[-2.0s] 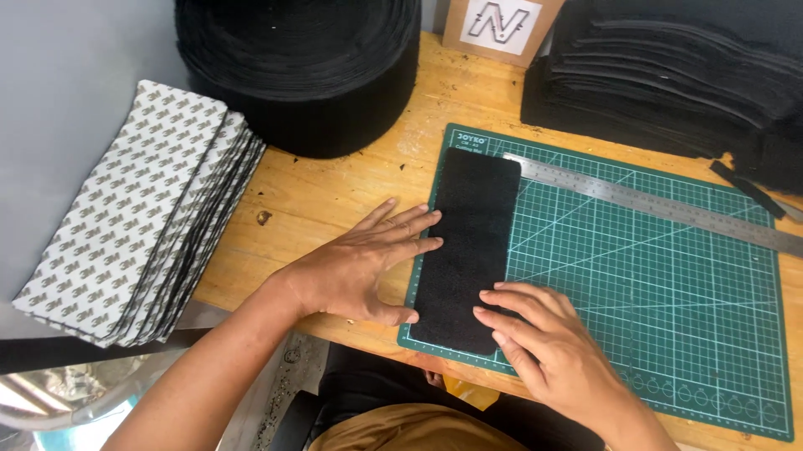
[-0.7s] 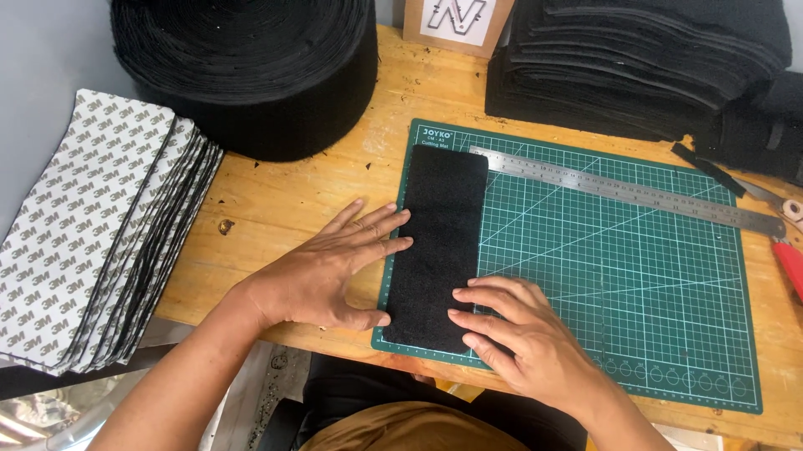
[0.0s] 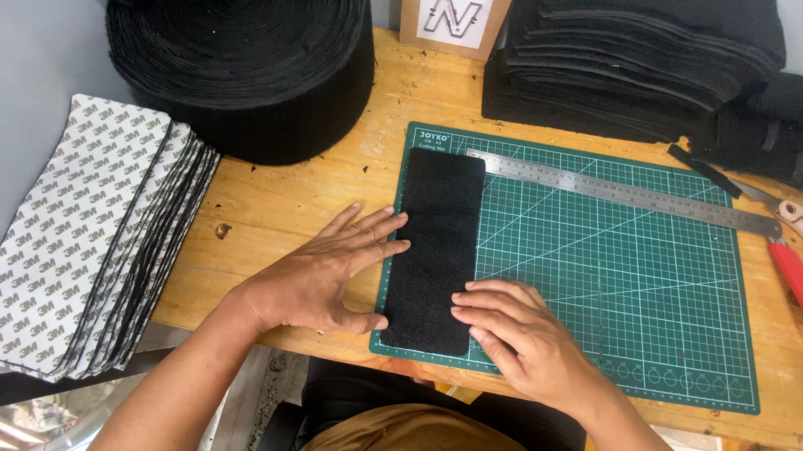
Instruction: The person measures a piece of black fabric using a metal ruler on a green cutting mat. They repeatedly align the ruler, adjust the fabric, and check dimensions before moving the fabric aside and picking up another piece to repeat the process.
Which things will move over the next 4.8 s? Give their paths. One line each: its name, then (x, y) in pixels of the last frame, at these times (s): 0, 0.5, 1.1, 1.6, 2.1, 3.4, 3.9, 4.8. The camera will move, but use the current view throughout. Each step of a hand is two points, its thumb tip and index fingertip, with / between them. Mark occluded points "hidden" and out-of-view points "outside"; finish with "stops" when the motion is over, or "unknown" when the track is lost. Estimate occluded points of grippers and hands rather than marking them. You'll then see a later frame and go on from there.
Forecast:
left hand: (384, 327)/(409, 245) (382, 328)/(411, 246) (382, 328)/(409, 246) (382, 331)/(407, 247) (421, 281)/(402, 251) (461, 242)/(450, 168) (460, 244)/(449, 169) (449, 206)/(448, 169)
right hand: (473, 334)/(452, 312) (464, 340)/(450, 320) (461, 342)/(450, 324) (462, 342)/(449, 326) (463, 341)/(451, 327) (466, 325)/(473, 260) (467, 344)/(465, 301) (464, 350)/(452, 333)

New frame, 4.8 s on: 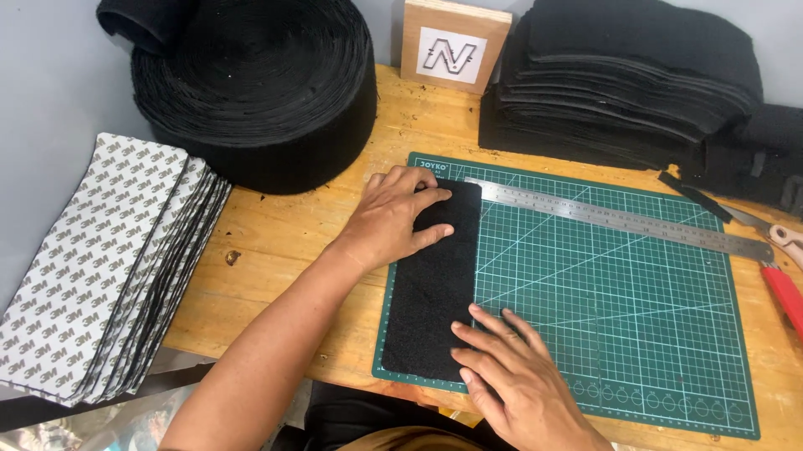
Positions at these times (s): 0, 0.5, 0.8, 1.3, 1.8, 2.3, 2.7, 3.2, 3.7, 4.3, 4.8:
black fabric strip: (434, 278) (434, 277) (433, 278) (434, 280) (435, 281) (439, 285) (422, 279) (322, 293) (314, 287) (318, 290) (320, 285)
left hand: (449, 232)/(448, 196) (450, 231)/(450, 196) (451, 232)/(449, 195) (450, 230)/(450, 194) (462, 219)/(450, 182) (460, 207)/(457, 193) (428, 186)/(456, 167) (339, 192)/(356, 190) (358, 251)/(351, 207) (409, 235)/(399, 193) (403, 252)/(381, 212)
right hand: (464, 373)/(452, 356) (486, 366)/(442, 355) (487, 361)/(443, 354) (477, 370)/(442, 354) (456, 377)/(444, 355) (449, 376)/(450, 355) (429, 387)/(427, 341) (328, 395)/(323, 344) (317, 393)/(313, 336) (681, 82)/(686, 49) (707, 53)/(691, 52)

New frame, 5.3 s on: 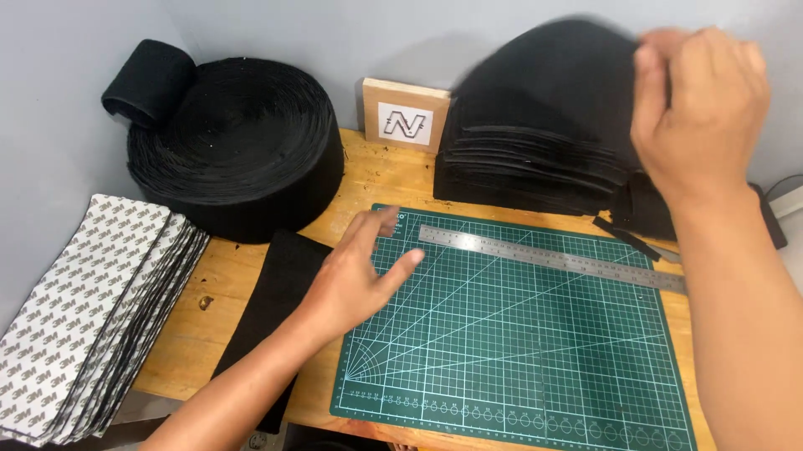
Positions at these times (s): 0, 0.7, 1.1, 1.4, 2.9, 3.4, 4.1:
black fabric piece with rounded corners: (558, 81) (488, 298) (460, 303) (437, 283) (451, 331) (444, 331) (436, 347)
metal ruler: (553, 257) (553, 257) (553, 259) (555, 258) (570, 229) (578, 274) (585, 299)
left hand: (417, 255)/(396, 211) (419, 245)/(427, 249) (406, 261)/(410, 264) (399, 351)/(421, 328) (452, 370)/(438, 335) (454, 277)/(419, 252) (451, 311)/(435, 289)
right hand: (650, 47)/(658, 54) (559, 292)/(546, 271) (560, 277)/(567, 249) (548, 269)/(553, 255) (568, 230)/(552, 205) (528, 267)/(536, 242) (536, 300)/(530, 275)

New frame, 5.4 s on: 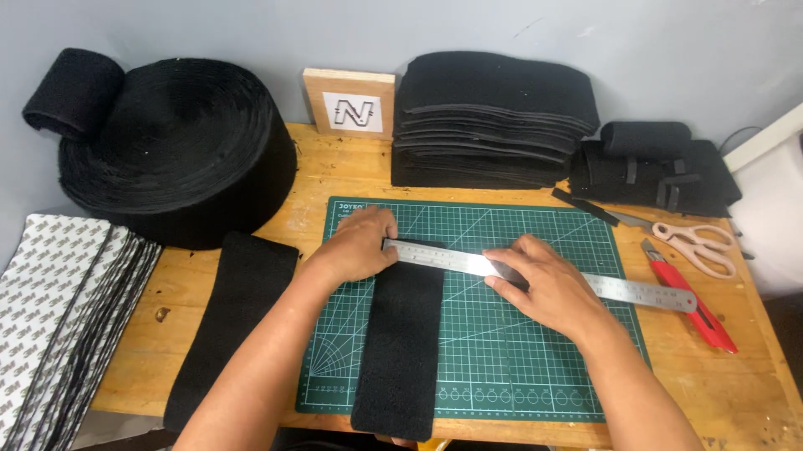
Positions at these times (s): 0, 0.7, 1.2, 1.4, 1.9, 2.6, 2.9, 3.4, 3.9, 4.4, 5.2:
black fabric piece with rounded corners: (404, 336) (404, 327) (391, 331) (393, 326) (406, 328) (409, 348) (413, 347) (414, 348) stops
metal ruler: (538, 273) (525, 268) (509, 270) (509, 266) (518, 265) (533, 269) stops
left hand: (394, 251)/(393, 242) (382, 234)/(394, 228) (373, 236)/(389, 227) (380, 234)/(390, 218) (387, 246)/(405, 223) (392, 270)/(409, 248) (390, 280)/(412, 254) (384, 288)/(411, 260) (386, 284)/(412, 258) stops
right hand: (492, 281)/(486, 258) (478, 273)/(467, 245) (432, 255)/(426, 237) (441, 249)/(434, 236) (448, 247)/(441, 232) (451, 266)/(439, 245) (450, 270)/(443, 244) (446, 270)/(444, 244) (445, 272)/(446, 243) (444, 270)/(447, 243) (458, 282)/(450, 246)

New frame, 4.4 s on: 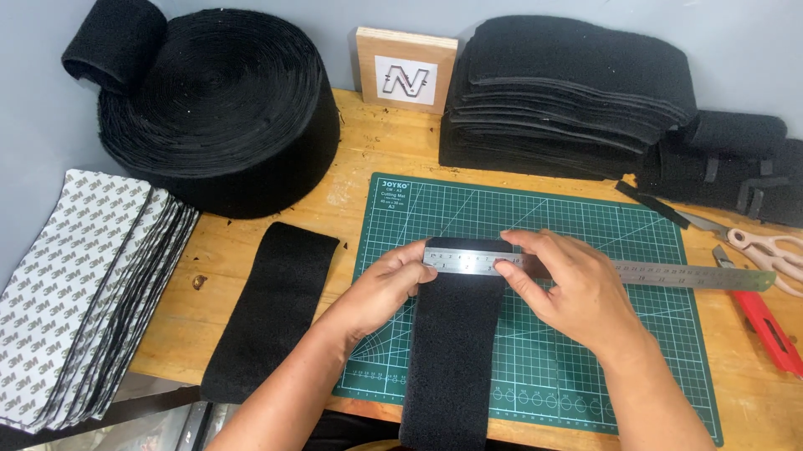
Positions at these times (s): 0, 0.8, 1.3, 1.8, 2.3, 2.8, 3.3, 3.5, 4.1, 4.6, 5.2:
black fabric piece with rounded corners: (454, 343) (449, 347) (451, 346) (434, 308) (437, 272) (433, 261) (421, 322) (417, 317) (395, 310) (426, 327) (430, 328)
metal ruler: (598, 271) (598, 272) (603, 272) (632, 280) (656, 282) (709, 342) (670, 367) (591, 371) (558, 337) (573, 332) (584, 308)
left hand: (429, 270)/(455, 247) (422, 268)/(453, 250) (426, 270)/(457, 252) (410, 219)/(437, 209) (398, 228)/(365, 190) (421, 290)/(444, 263) (457, 288)/(424, 276) (422, 269)/(418, 265) (342, 285)/(351, 270) (429, 364)/(421, 320) (439, 342)/(421, 285)
right hand: (500, 265)/(504, 236) (513, 280)/(509, 240) (514, 278)/(510, 247) (537, 254)/(535, 222) (568, 230)/(573, 195) (603, 274)/(613, 228) (555, 299)/(558, 259) (475, 321)/(489, 280) (450, 309)/(466, 259) (460, 303)/(459, 262) (471, 292)/(468, 250)

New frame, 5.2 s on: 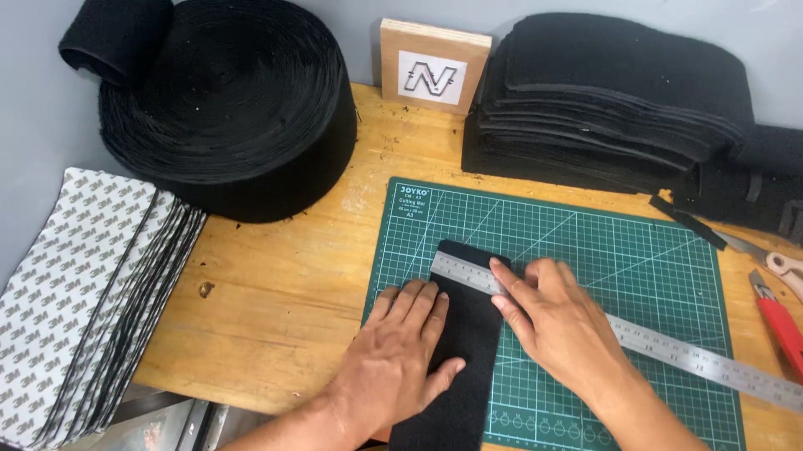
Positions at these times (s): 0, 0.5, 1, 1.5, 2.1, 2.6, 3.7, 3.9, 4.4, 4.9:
black fabric piece with rounded corners: (454, 347) (460, 336) (466, 316) stops
metal ruler: (621, 333) (612, 305) (606, 287) (604, 289) (602, 293) (600, 289) (595, 292) stops
left hand: (464, 362)/(444, 298) (466, 360)/(447, 301) (468, 365)/(447, 299) (468, 354)/(443, 302) (434, 313)/(443, 297) (438, 310)/(443, 297) stops
right hand: (497, 308)/(494, 262) (505, 304)/(493, 259) (515, 298)/(506, 269) (519, 306)/(506, 270) (526, 313)/(509, 273) (526, 307)/(509, 270) (523, 306)/(520, 275) stops

